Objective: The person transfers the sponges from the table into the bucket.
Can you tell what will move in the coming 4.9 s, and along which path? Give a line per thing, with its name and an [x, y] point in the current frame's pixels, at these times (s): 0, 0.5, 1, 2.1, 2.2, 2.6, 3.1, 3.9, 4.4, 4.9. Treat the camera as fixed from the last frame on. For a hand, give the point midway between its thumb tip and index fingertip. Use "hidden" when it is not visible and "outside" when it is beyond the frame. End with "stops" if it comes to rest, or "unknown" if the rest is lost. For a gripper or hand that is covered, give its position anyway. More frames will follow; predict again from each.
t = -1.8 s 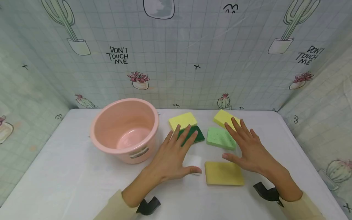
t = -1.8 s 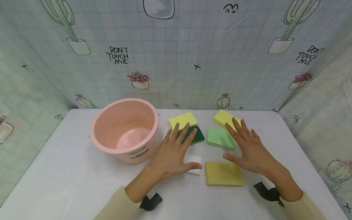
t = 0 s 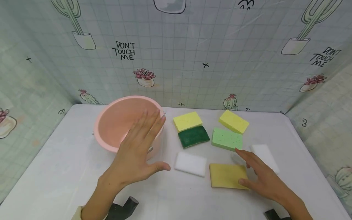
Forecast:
large flat dark-yellow sponge: [229, 176] [229, 176] [229, 176] [229, 174] [229, 174] [223, 164] [209, 148] [177, 128] [154, 120] [134, 119]
left hand: [165, 142] [136, 136] [120, 128] [102, 122] stops
right hand: [236, 166] [236, 177] [238, 177] [240, 176] [240, 176] [234, 165] [221, 149] [191, 127] [168, 119] [147, 115]

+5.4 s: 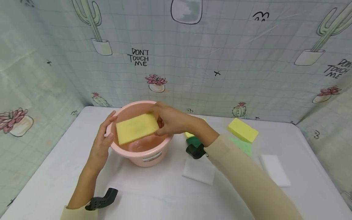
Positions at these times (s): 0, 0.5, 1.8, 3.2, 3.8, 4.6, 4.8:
large flat dark-yellow sponge: [137, 128] [135, 129] [149, 143] stops
dark-green scouring pad: [194, 142] [194, 142] [194, 142] [194, 142] [194, 142] [198, 152] [198, 152]
right hand: [149, 124] [147, 126] [172, 122] [199, 129] [200, 128] [200, 132] [201, 133]

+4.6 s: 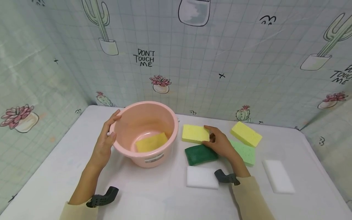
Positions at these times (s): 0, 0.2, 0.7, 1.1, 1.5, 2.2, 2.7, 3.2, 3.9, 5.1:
light-yellow porous sponge: [196, 134] [196, 134] [196, 132] [196, 130] [199, 125] [198, 121] [183, 115] [163, 115] [143, 126] [139, 136]
right hand: [203, 135] [203, 136] [204, 134] [203, 132] [207, 129] [208, 126] [194, 119] [176, 117] [155, 121] [147, 130]

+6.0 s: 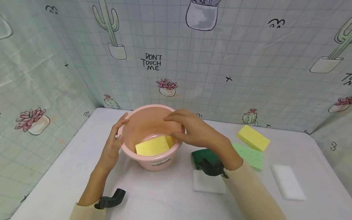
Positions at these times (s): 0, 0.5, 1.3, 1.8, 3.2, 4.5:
light-green porous sponge: [249, 156] [249, 156] [249, 156] [249, 156] [248, 156] [236, 145]
right hand: [167, 128] [188, 134] [220, 148] [245, 154] [254, 163] [247, 149]

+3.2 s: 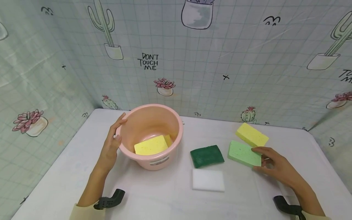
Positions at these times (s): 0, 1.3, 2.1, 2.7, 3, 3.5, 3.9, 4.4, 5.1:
light-green porous sponge: [245, 154] [233, 142] [216, 131] [202, 127] [201, 125] [184, 122] [165, 123] [149, 130] [148, 137]
right hand: [253, 160] [245, 147] [228, 136] [214, 130] [214, 129] [197, 124] [178, 124] [161, 130] [156, 135]

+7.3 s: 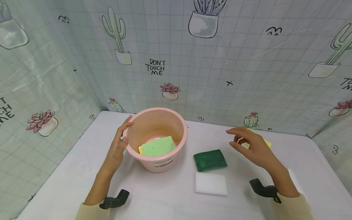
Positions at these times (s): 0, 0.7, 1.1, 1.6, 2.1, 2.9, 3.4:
bright yellow thick sponge: [256, 141] [256, 141] [256, 141] [256, 140] [256, 140] [253, 134] [244, 129]
right hand: [228, 139] [252, 140] [260, 141] [261, 145] [263, 145] [262, 138] [255, 133]

